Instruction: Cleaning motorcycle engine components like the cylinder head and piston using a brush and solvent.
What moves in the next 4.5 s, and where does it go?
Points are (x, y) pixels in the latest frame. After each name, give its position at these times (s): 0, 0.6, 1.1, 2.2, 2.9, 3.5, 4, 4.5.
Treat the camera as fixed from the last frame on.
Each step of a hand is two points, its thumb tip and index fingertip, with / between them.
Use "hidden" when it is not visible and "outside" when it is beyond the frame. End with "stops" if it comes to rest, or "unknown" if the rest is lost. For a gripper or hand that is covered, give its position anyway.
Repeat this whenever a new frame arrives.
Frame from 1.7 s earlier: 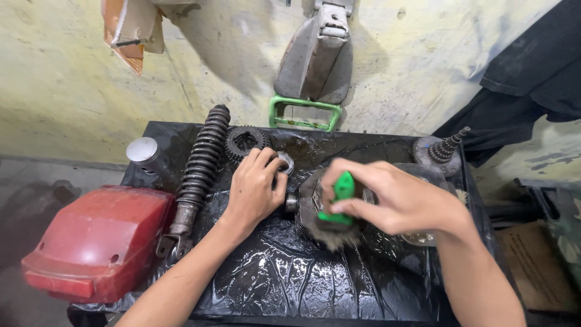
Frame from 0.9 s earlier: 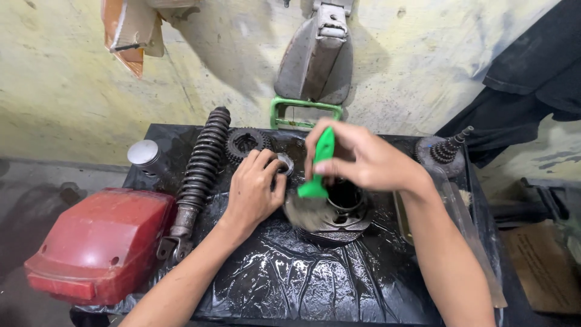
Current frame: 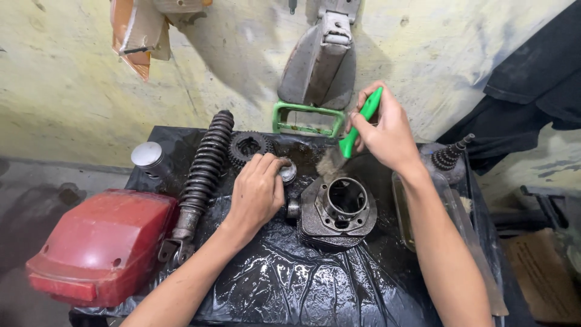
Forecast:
green-handled paintbrush: (350, 138) (354, 141) (407, 164) (417, 179) (418, 179) (409, 174) (407, 161) (411, 170)
right hand: (350, 115)/(358, 105) (359, 119)/(367, 107) (417, 136)/(428, 129) (427, 145)/(437, 139) (428, 145)/(438, 138) (422, 142)/(432, 136) (429, 138)/(438, 132) (428, 139)/(437, 134)

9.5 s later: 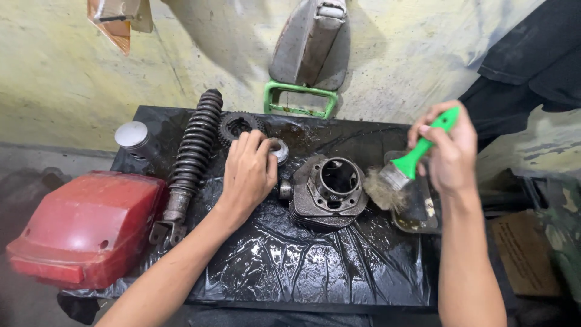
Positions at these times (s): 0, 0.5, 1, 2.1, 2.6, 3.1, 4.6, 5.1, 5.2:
green-handled paintbrush: (411, 159) (401, 221) (387, 236) (348, 246) (355, 248) (382, 251) (354, 245) (372, 247) (364, 247)
right hand: (422, 129)/(432, 118) (426, 199)/(446, 199) (412, 234)/(439, 236) (369, 271)/(380, 279) (376, 271)/(391, 277) (406, 275)/(419, 283) (376, 268)/(393, 273) (395, 271)/(412, 278) (384, 270)/(401, 277)

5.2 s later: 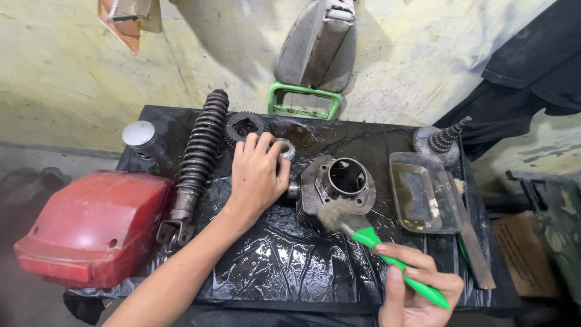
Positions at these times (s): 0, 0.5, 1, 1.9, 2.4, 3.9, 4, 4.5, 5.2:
green-handled paintbrush: (375, 244) (369, 242) (336, 234) (330, 183) (345, 215) (353, 226) (352, 225) (410, 171) (401, 233)
right hand: (396, 267)/(412, 274) (388, 268)/(403, 274) (347, 264)/(356, 269) (345, 198)/(346, 208) (365, 231)/(366, 245) (369, 244)/(379, 253) (369, 241)/(378, 249) (428, 179)/(446, 174) (427, 252)/(442, 264)

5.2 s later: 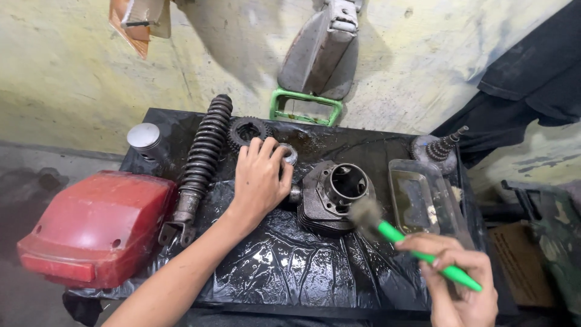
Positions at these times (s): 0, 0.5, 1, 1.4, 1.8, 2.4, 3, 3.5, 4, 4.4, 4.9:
green-handled paintbrush: (401, 239) (439, 229) (422, 241) (393, 248) (372, 253) (401, 256) (405, 255) (386, 256) (376, 254) (390, 259) (388, 256)
right hand: (427, 258)/(442, 270) (458, 237)/(479, 236) (447, 245)/(470, 246) (420, 250)/(441, 257) (391, 261)/(413, 267) (408, 267)/(440, 282) (406, 265)/(425, 280) (402, 267)/(414, 275) (392, 270)/(401, 277) (408, 277)/(413, 280) (403, 269)/(411, 287)

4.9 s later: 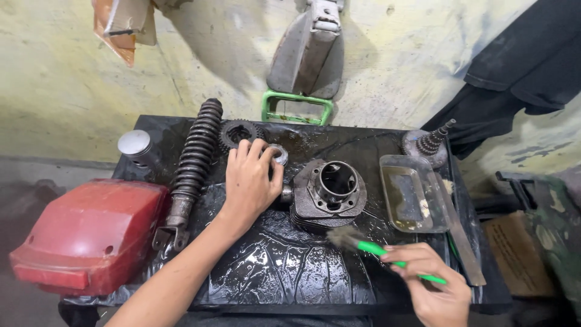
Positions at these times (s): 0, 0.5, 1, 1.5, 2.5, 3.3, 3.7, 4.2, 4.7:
green-handled paintbrush: (379, 253) (392, 244) (401, 214) (406, 217) (383, 199) (394, 236) (363, 235) (369, 237) (368, 235)
right hand: (394, 265)/(402, 282) (409, 255)/(421, 261) (410, 227)/(417, 237) (422, 232)/(422, 249) (407, 229)/(393, 235) (417, 257)/(412, 281) (383, 250)/(393, 259) (389, 248)/(403, 252) (392, 241)/(406, 244)

